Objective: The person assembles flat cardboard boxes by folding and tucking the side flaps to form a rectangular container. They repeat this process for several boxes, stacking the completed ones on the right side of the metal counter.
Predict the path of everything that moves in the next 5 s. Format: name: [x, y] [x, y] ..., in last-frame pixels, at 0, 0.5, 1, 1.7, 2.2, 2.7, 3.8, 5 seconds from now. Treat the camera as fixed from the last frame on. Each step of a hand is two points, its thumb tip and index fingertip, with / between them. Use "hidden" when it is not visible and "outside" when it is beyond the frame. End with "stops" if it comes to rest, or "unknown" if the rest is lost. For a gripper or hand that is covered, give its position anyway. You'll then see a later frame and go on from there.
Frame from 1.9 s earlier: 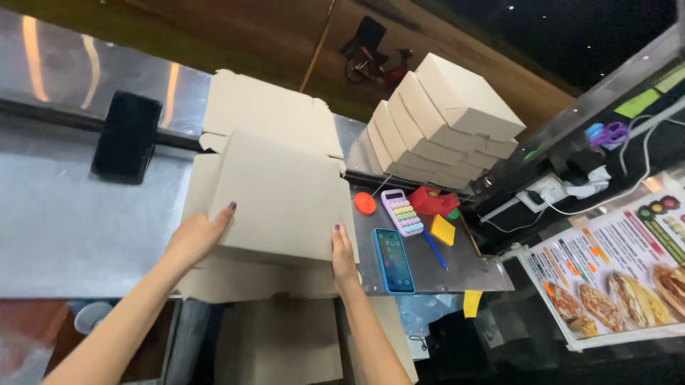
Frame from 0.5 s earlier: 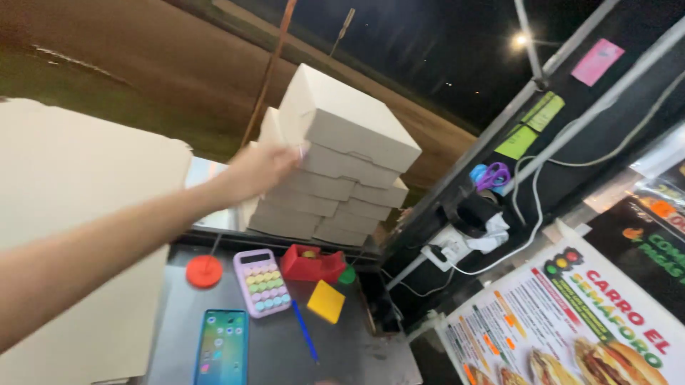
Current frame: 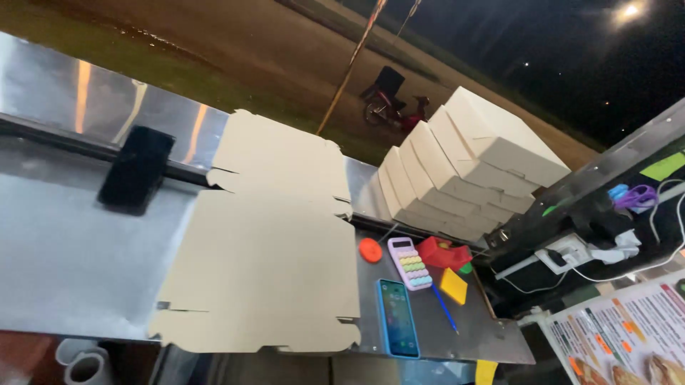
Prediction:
foldable die-cut cardboard box blank: [273, 225] [273, 225] [248, 231] [239, 233] [246, 231] [248, 237] [247, 243] [247, 254]

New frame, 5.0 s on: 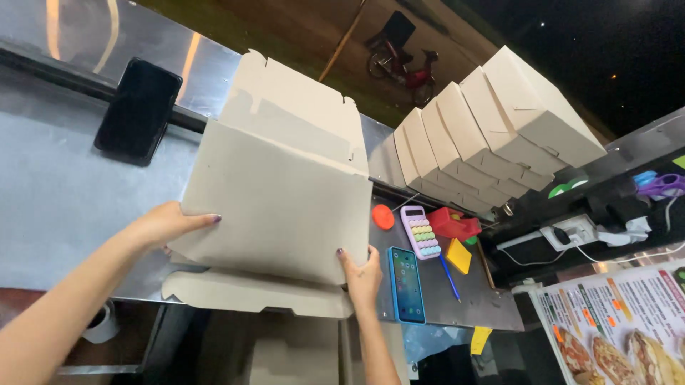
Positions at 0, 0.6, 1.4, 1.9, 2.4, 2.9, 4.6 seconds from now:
foldable die-cut cardboard box blank: [280, 203] [286, 206] [372, 126] [386, 113] [304, 182] [290, 185] [299, 203]
left hand: [220, 218]/[199, 218] [199, 208]/[191, 232] outside [269, 38]/[273, 29] [270, 319]/[265, 287] [263, 273]/[242, 261] [208, 240]/[212, 236]
right hand: [341, 250]/[364, 245] [230, 235]/[246, 204] [402, 245]/[420, 219] [437, 258]/[434, 259] [320, 299]/[306, 288] [282, 253]/[302, 257] [362, 274]/[354, 259]

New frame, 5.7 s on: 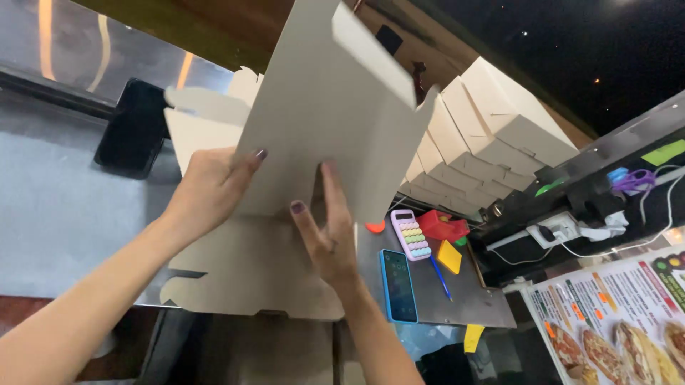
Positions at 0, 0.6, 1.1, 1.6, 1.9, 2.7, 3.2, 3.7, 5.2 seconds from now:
foldable die-cut cardboard box blank: [305, 150] [477, 175] [349, 241] [312, 237] [292, 234] [243, 207] [237, 229] [245, 222] [232, 217]
left hand: [259, 153]/[255, 185] [459, 197]/[528, 115] [308, 47]/[284, 85] [296, 112]/[291, 122] [311, 102]/[300, 124] [333, 71]/[346, 54] [311, 162]/[335, 122] [311, 145]/[333, 125] [227, 125]/[225, 125]
right hand: [294, 207]/[324, 166] [581, 154]/[589, 128] [424, 140]/[425, 86] [400, 65]/[354, 85] [383, 84]/[351, 127] [394, 119]/[399, 113] [393, 176]/[361, 171] [377, 175]/[356, 164] [360, 186]/[358, 140]

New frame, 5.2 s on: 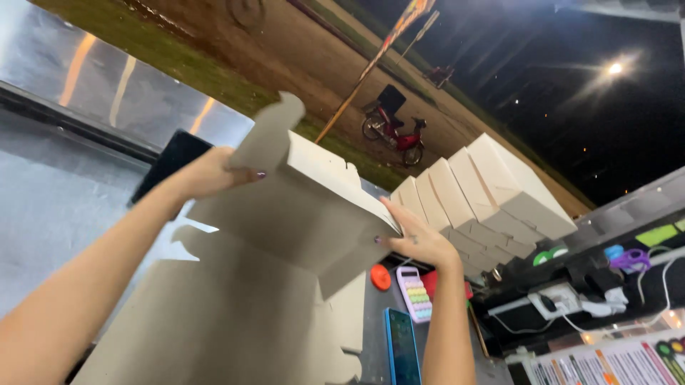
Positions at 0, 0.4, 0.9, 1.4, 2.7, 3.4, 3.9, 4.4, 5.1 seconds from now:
foldable die-cut cardboard box blank: [257, 262] [269, 279] [273, 279] [274, 289] [261, 286] [264, 283] [251, 277] [285, 277] [287, 272]
left hand: [266, 177]/[261, 176] [282, 203]/[271, 169] [296, 197]/[278, 155] [276, 224]/[262, 191] [280, 209]/[294, 194] [276, 184]/[289, 166] [200, 146]/[208, 142] [79, 116]/[16, 76] [222, 210]/[250, 180]
right hand: [380, 243]/[380, 199] [319, 194]/[315, 178] [330, 203]/[320, 177] [321, 204]/[332, 178] [317, 211]/[320, 187] [318, 206]/[325, 177] [351, 314]/[404, 270] [415, 277]/[406, 269] [314, 249]/[361, 210]

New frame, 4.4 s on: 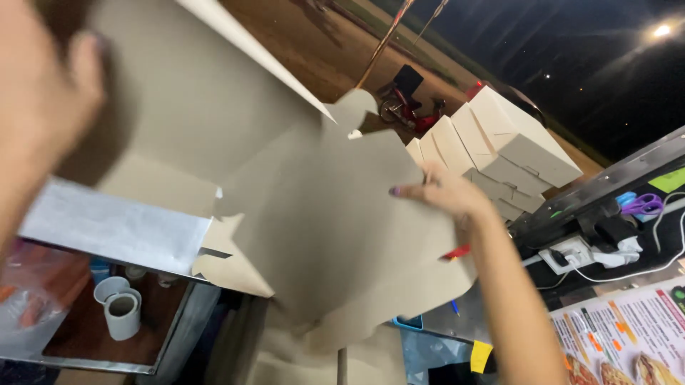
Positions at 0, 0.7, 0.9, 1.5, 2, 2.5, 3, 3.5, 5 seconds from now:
foldable die-cut cardboard box blank: [268, 182] [280, 198] [280, 196] [278, 200] [269, 188] [266, 195] [272, 202] [257, 166] [225, 186]
left hand: [88, 34]/outside [219, 142]/[242, 114] [221, 133]/[248, 105] [220, 119]/[240, 97] [237, 119]/[243, 98] [245, 120]/[248, 101] [301, 195]/[331, 138] [342, 135]/[354, 120] [340, 201]/[356, 152]
right hand: [391, 191]/[385, 188] [305, 180]/[347, 142] [310, 149]/[321, 157] [328, 160]/[335, 122] [319, 159]/[290, 135] [301, 161]/[280, 126] [339, 193]/[355, 171] [410, 251]/[417, 239] [371, 194]/[375, 172]

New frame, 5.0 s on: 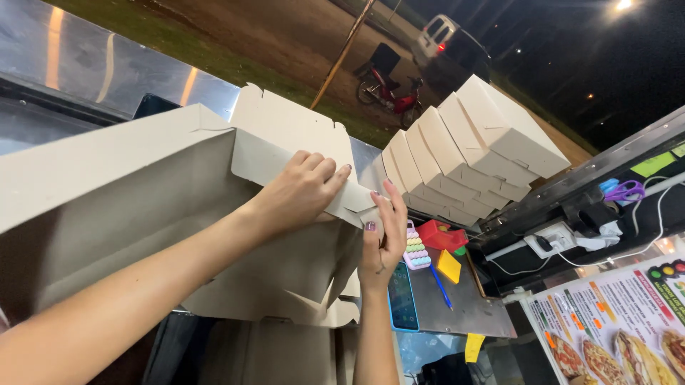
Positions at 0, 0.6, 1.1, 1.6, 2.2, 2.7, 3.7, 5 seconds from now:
foldable die-cut cardboard box blank: [203, 219] [191, 188] [256, 178] [318, 173] [281, 206] [269, 204] [277, 209] [274, 255]
left hand: [333, 220]/[349, 167] [349, 202]/[346, 191] [255, 16]/outside [178, 23]/outside [174, 113]/[185, 89] [126, 142]/[144, 167] [166, 156]/[153, 145] [298, 189]/[315, 171]
right hand: [371, 221]/[373, 194] [358, 226]/[346, 219] [404, 216]/[400, 172] [413, 106]/[439, 76] [201, 143]/[233, 79] [252, 104]/[260, 118] [189, 160]/[204, 121] [340, 205]/[351, 184]

